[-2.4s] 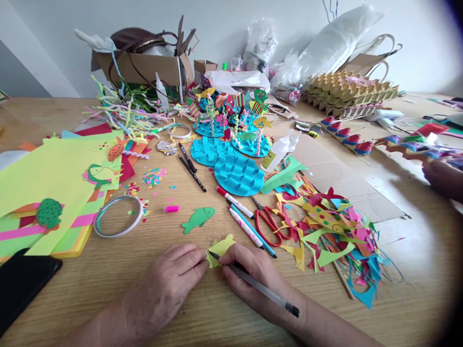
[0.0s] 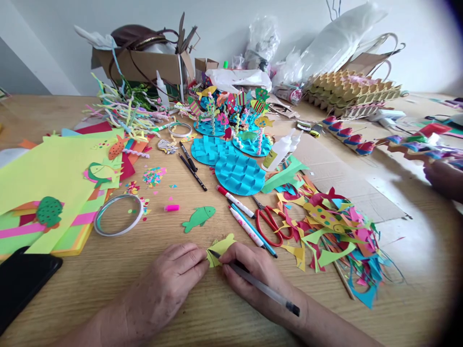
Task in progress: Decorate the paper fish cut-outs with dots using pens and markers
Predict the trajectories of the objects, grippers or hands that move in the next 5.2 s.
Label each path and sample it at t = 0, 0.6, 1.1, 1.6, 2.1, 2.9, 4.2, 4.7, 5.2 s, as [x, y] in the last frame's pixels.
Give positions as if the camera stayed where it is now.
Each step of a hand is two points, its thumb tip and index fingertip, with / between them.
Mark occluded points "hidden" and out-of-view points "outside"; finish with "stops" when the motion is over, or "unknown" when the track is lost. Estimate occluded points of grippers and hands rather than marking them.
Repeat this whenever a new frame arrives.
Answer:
black gel pen with clear barrel: [255, 281] [255, 281] [268, 283] [260, 292] [259, 293] [260, 292] [264, 287] stops

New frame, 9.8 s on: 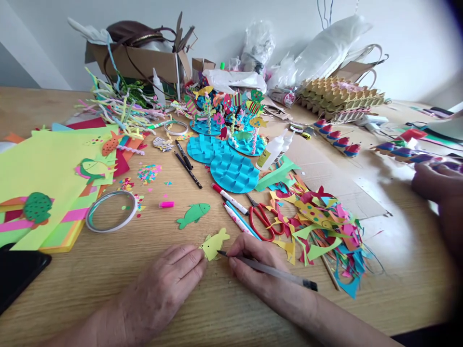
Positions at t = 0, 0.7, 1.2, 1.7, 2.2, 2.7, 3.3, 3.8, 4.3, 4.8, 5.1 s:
black gel pen with clear barrel: [267, 270] [261, 280] stops
left hand: [195, 272]/[211, 264] [199, 269]/[215, 262] [199, 272]/[217, 261] [200, 273]/[222, 257] [204, 274]/[217, 261] [199, 273]/[219, 259] [200, 273]/[222, 257] [201, 275]/[221, 260] [200, 273]/[224, 256] [199, 273]/[220, 259] [199, 274]/[218, 260]

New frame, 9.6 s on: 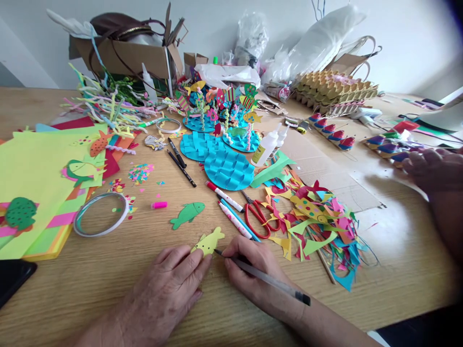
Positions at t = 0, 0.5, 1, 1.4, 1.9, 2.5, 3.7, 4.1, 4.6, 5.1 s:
black gel pen with clear barrel: [262, 276] [261, 276] [261, 275] [262, 275] [262, 275] [262, 275] [264, 272] [261, 274] [262, 280] [250, 292]
left hand: [199, 275]/[216, 259] [197, 275]/[218, 258] [196, 273]/[215, 260] [196, 273]/[217, 260] [198, 272]/[215, 261] [198, 274]/[213, 260] [198, 275]/[216, 259] [193, 273]/[206, 270] stops
right hand: [231, 258]/[228, 263] [232, 260]/[228, 264] [232, 258]/[229, 264] [232, 259]/[229, 264] [232, 258]/[229, 264] [232, 259]/[229, 263] [233, 258]/[229, 262] [229, 262]/[229, 267] [228, 267]/[221, 272] [220, 266]/[216, 275]

